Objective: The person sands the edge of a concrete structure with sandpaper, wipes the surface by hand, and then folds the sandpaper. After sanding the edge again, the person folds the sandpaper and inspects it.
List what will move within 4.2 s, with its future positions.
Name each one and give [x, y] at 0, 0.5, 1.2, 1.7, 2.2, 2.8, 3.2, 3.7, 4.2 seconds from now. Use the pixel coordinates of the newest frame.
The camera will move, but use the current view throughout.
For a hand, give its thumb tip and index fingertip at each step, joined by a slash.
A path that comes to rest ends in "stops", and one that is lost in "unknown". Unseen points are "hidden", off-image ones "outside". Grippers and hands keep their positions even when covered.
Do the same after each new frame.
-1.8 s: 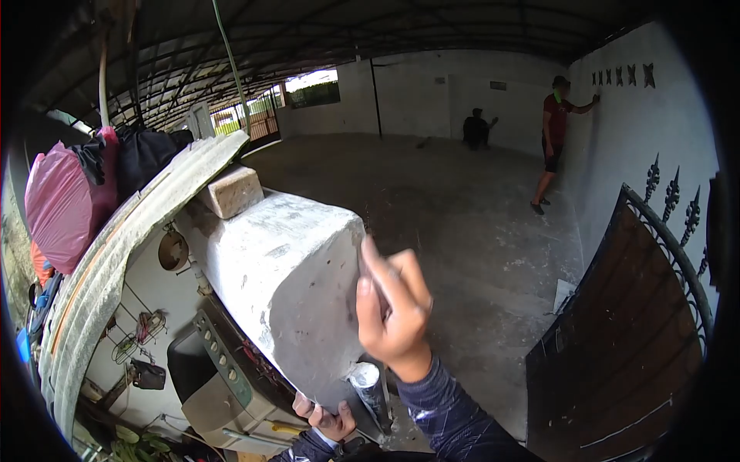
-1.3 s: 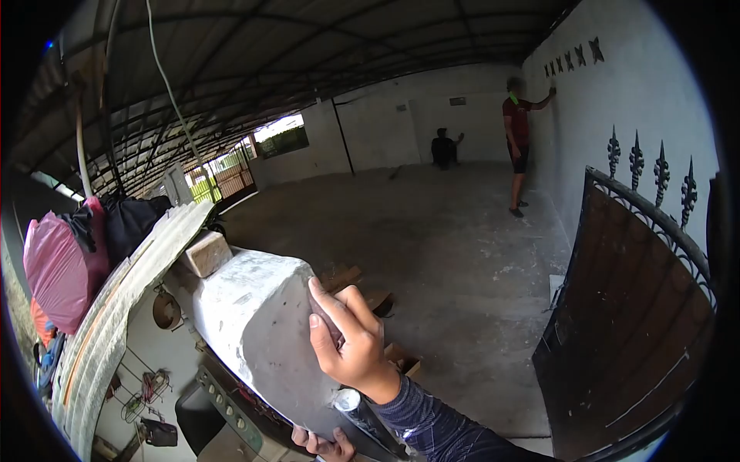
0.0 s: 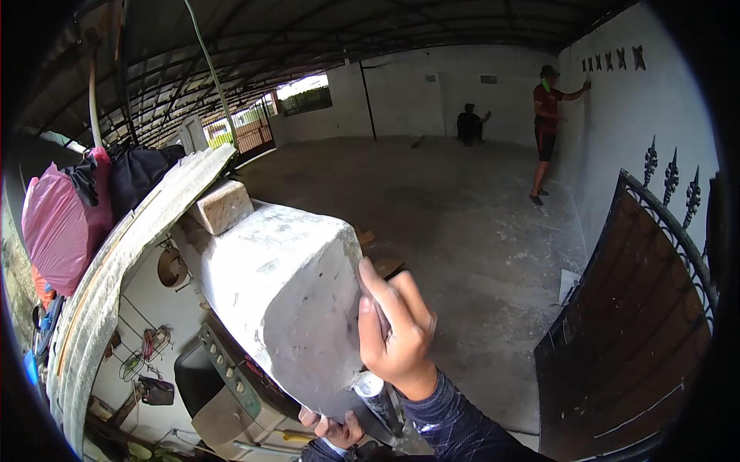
folded reddish-brown sandpaper: [377, 307] [372, 301] [373, 291] [373, 319] [376, 334] [377, 317] [378, 321] [378, 341] [383, 349]
right hand: [367, 303]/[365, 265] [364, 300]/[363, 262] [364, 287]/[362, 251] [366, 312]/[361, 280] [368, 326]/[362, 295] [368, 316]/[361, 285] [368, 315]/[361, 285] [369, 333]/[361, 304] [374, 339]/[364, 313]

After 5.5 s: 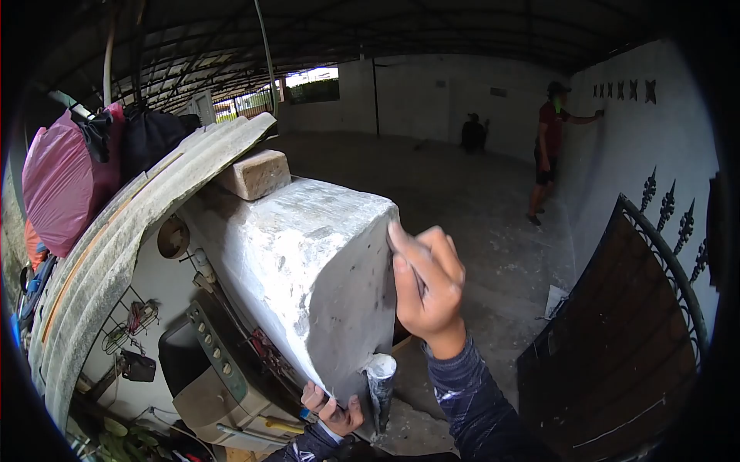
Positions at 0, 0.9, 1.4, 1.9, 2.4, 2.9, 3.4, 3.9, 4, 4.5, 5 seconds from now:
folded reddish-brown sandpaper: [412, 268] [466, 347] [453, 374] [481, 404] [531, 398] [546, 404] [531, 402] [508, 436] [498, 448] [460, 431] [443, 415]
left hand: [346, 397]/[332, 400] [343, 394]/[330, 393] [346, 406]/[337, 409] [451, 400]/[454, 388] [507, 396]/[510, 389] [520, 393]/[520, 395] [519, 379]/[523, 384] [501, 421]/[498, 425] [490, 434]/[492, 431] [456, 434]/[457, 424] [445, 422]/[444, 403]
right hand: [399, 257]/[392, 223] [474, 352]/[464, 316] [465, 375]/[461, 351] [485, 408]/[487, 387] [538, 398]/[544, 379] [546, 412]/[560, 392] [533, 425]/[542, 423] [504, 453]/[515, 443] [490, 461]/[497, 456] [465, 441]/[472, 435] [441, 433]/[447, 424]

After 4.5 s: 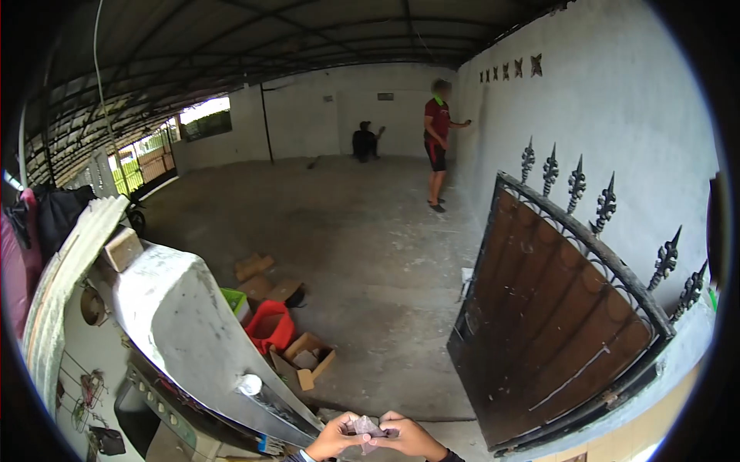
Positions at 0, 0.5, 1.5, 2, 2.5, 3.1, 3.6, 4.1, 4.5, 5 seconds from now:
folded reddish-brown sandpaper: [367, 431] [339, 419] [338, 423] [303, 418] [236, 439] [179, 348] [185, 345] [201, 312] [189, 344] [212, 302]
left hand: [365, 434]/[365, 424] [343, 425]/[338, 408] [338, 437]/[337, 417] [274, 432]/[273, 423] [217, 443]/[212, 441] [252, 425]/[245, 427] [250, 429]/[237, 426] [245, 425]/[230, 424] [250, 425]/[244, 425] [248, 422]/[245, 423]
right hand: [373, 440]/[379, 433] [342, 436]/[348, 427] [336, 419]/[339, 420] [295, 430]/[306, 417] [216, 446]/[193, 421] [183, 346]/[168, 318] [190, 331]/[178, 307] [193, 326]/[180, 306] [193, 326]/[179, 307] [201, 326]/[190, 310]

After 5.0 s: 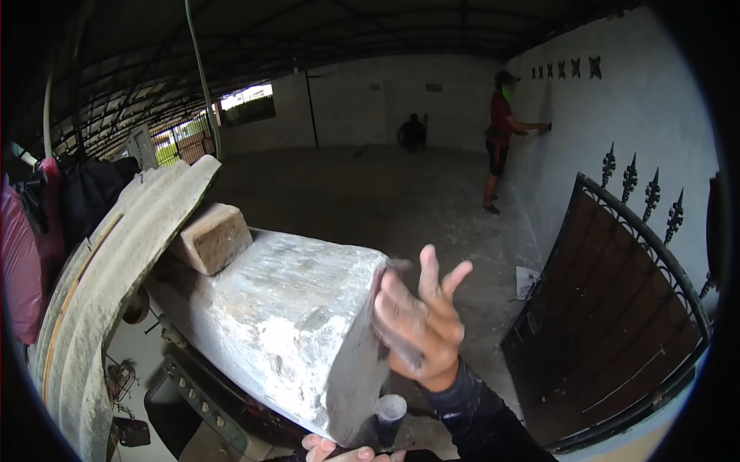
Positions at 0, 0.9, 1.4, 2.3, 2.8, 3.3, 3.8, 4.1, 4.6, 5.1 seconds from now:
folded reddish-brown sandpaper: [393, 318] [359, 381] [375, 351] [364, 373] [353, 426] [439, 441] [459, 436] [473, 429] [378, 356] [372, 375]
left hand: [394, 453]/[399, 456] [397, 449]/[398, 455] [398, 450]/[401, 455] outside outside outside [443, 454]/[414, 442] [458, 447]/[432, 442] [381, 449]/[367, 456] [384, 436]/[352, 455]
right hand: [368, 353]/[356, 332] [360, 397]/[334, 368] [360, 387]/[347, 347] [362, 384]/[365, 327] [361, 426]/[353, 390] [448, 444]/[426, 431] outside/[442, 418] [472, 451]/[455, 400] [388, 372]/[388, 353] [369, 382]/[354, 387]

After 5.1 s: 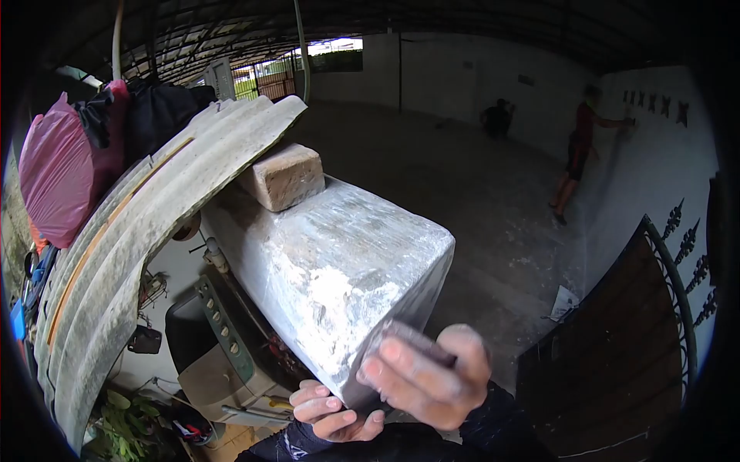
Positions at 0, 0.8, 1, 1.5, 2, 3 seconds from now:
folded reddish-brown sandpaper: [402, 349] [432, 336] [447, 314] [459, 304] [458, 298] [428, 306]
left hand: [386, 409]/[351, 417] [381, 421]/[347, 434] [382, 425]/[351, 439] [385, 428]/[358, 440] [378, 435]/[357, 442] [376, 436]/[362, 438]
right hand: [395, 354]/[383, 355] [426, 333]/[438, 322] [442, 310]/[451, 298] [438, 296]/[449, 274] [434, 303]/[439, 286] [425, 309]/[430, 302]

